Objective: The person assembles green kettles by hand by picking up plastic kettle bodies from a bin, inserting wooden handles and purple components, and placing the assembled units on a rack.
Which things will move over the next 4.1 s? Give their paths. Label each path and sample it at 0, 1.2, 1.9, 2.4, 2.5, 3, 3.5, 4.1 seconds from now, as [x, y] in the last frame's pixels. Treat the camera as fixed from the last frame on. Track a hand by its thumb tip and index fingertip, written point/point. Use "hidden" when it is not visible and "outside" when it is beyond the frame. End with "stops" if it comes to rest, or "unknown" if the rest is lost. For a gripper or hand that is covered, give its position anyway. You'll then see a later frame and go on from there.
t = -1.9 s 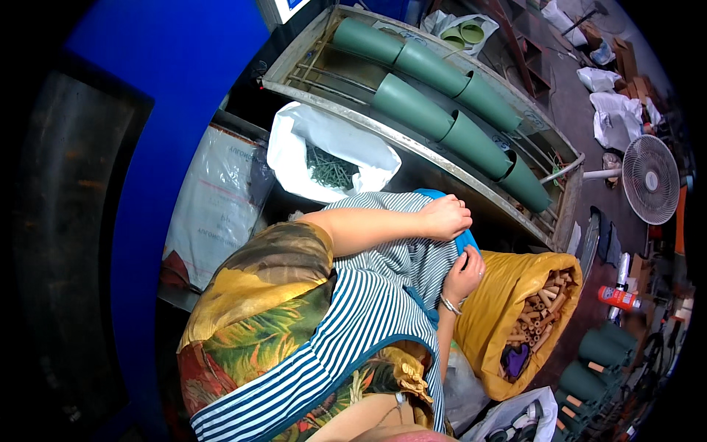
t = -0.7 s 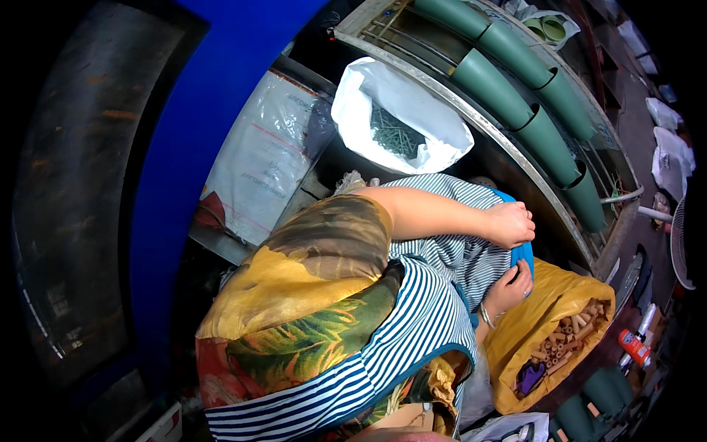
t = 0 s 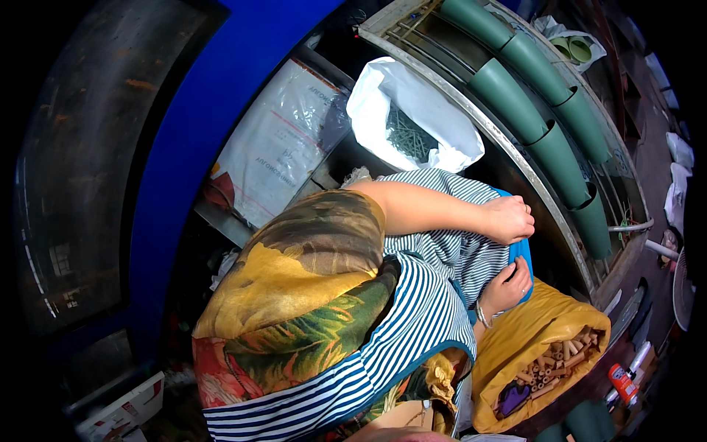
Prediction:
green plastic kettle body: hidden [318, 110] [309, 119] [416, 119] [421, 122] [431, 58] [437, 41] [445, 38]
thin green plastic sprue: hidden hidden [334, 91] [432, 111] [431, 111] hidden hidden hidden
left hand: [521, 239]/[519, 234] [304, 116]/[294, 109] [266, 119]/[275, 120] [391, 88]/[403, 98] [400, 93]/[413, 104] [375, 50]/[394, 51] [401, 21]/[404, 19] [466, 27]/[466, 13]
right hand: [515, 264]/[520, 259] [507, 297]/[516, 292] [451, 170]/[458, 155] [401, 149]/[420, 123] [403, 148]/[422, 126] [500, 219]/[513, 212] [520, 300]/[522, 298] [508, 292]/[510, 291]

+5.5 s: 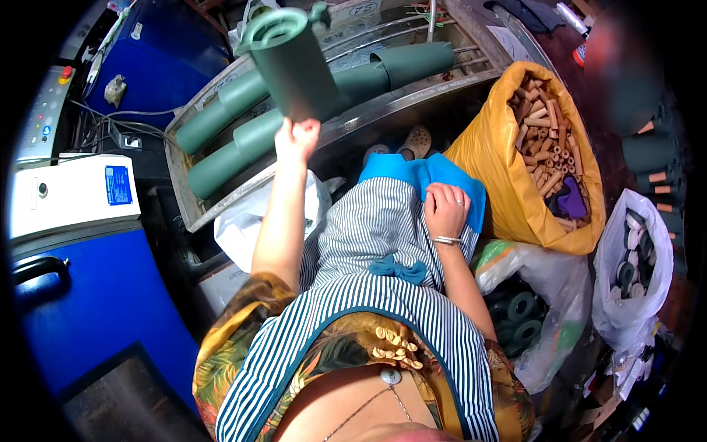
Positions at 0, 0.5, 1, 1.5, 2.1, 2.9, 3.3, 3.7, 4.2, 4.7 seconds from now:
green plastic kettle body: [293, 64] [291, 126] [293, 121] [288, 99] [281, 108] [271, 123] [292, 143] [288, 142] [289, 146] [295, 134]
purple and gray cloth: [568, 200] [568, 200] [568, 200] [568, 200] [568, 200] [568, 200] [568, 200] [559, 186] [489, 118] [248, 170]
left hand: [286, 115]/[292, 108] [299, 166]/[302, 157] [255, 174]/[253, 167] [310, 129]/[298, 100] [304, 154]/[294, 140] [266, 136]/[253, 121] [289, 116]/[277, 102] [287, 110]/[274, 104] [293, 126]/[280, 114] [262, 181]/[253, 169]
right hand: [431, 194]/[432, 191] [426, 193]/[427, 186] [294, 183]/[283, 163] [358, 165]/[360, 153] [312, 129]/[308, 101] [276, 129]/[263, 108] [534, 173]/[542, 167] [575, 186]/[577, 180] [499, 153]/[491, 124] [271, 173]/[262, 147]

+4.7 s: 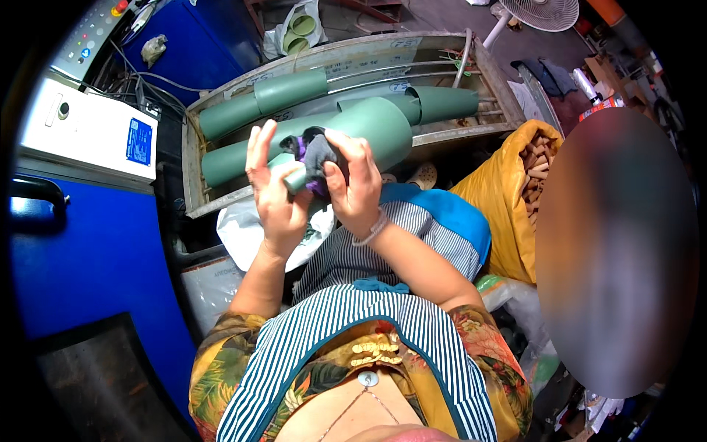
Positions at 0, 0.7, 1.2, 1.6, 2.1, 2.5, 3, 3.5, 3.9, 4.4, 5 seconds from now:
green plastic kettle body: [356, 138] [346, 140] [372, 114] [347, 106] [364, 142] [369, 190] [426, 225] [445, 228] [446, 230] [457, 252] [451, 256]
purple and gray cloth: [317, 158] [411, 102] [370, 167] [375, 138] [417, 148] [444, 138] [503, 239] [558, 248] stops
wooden handle: hidden hidden hidden hidden hidden hidden hidden hidden [536, 179] [444, 253] [424, 238]
left hand: [308, 177]/[301, 161] [357, 212]/[335, 195] [317, 184]/[304, 155] [315, 184]/[305, 170] [288, 171]/[315, 162] [306, 174]/[322, 177] [374, 155]/[388, 166] [415, 193]/[413, 187] [401, 171]/[409, 190] [425, 203]/[425, 228] [407, 251]/[410, 218]
right hand: [323, 171]/[327, 140] [411, 108]/[417, 90] [341, 187]/[343, 159] [363, 182]/[365, 133] [440, 108]/[401, 97] [456, 150]/[429, 141] [471, 259]/[459, 248] [533, 216]/[534, 210] [537, 189]/[539, 182] [450, 263]/[452, 244] [515, 316]/[513, 314]

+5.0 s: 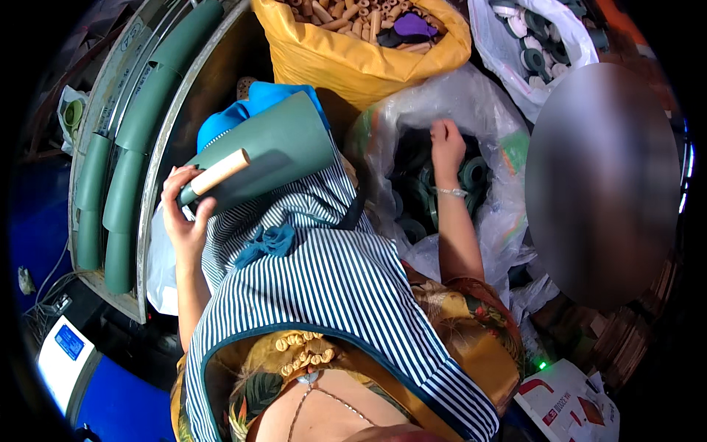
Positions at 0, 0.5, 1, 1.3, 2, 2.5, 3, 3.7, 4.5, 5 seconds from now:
green plastic kettle body: [265, 152] [250, 160] [257, 151] [227, 163] [182, 209] [207, 223] [185, 194] [211, 139] [241, 90] [253, 94]
wooden handle: [220, 171] [198, 178] [212, 154] [170, 172] [142, 152] [181, 156] [127, 169] [211, 175] hidden hidden
round green kettle base: hidden hidden [424, 166] [333, 109] [222, 160] [253, 190] [270, 121] [286, 96] hidden hidden
left hand: [215, 200]/[190, 173] [188, 199]/[172, 182] [200, 182]/[188, 173] [161, 206]/[157, 197] [127, 180]/[147, 177] [155, 173]/[179, 176] [114, 205]/[128, 190] [168, 211]/[154, 207] [211, 179]/[212, 171] [244, 142]/[217, 120]
right hand: [433, 128]/[431, 127] [412, 157]/[428, 162] [435, 161]/[436, 156] [353, 96]/[343, 81] [261, 247]/[221, 171] [295, 271]/[254, 234] [301, 202]/[265, 124] [306, 80]/[273, 84] [525, 58]/[543, 49] [482, 30]/outside

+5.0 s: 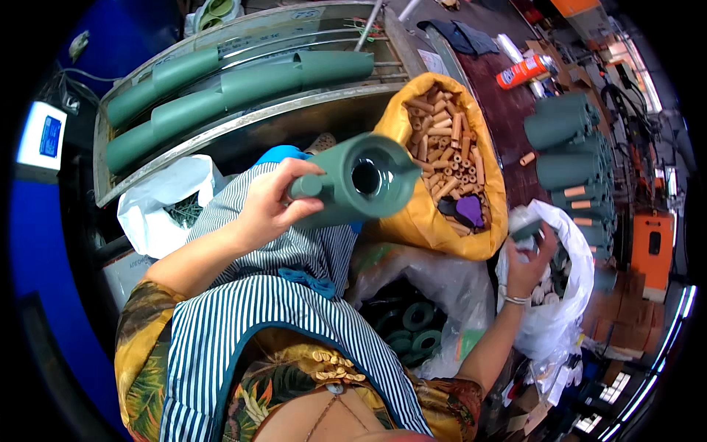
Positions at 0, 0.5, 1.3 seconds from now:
green plastic kettle body: [351, 182] [335, 218] [309, 209]
green kettle lid: [526, 227] [384, 237] [351, 223]
left hand: [317, 204]/[317, 173] [328, 247]/[330, 217] [303, 233]/[303, 203]
right hand: [512, 244]/[542, 227] [404, 261]/[366, 236] [345, 262]/[383, 181]

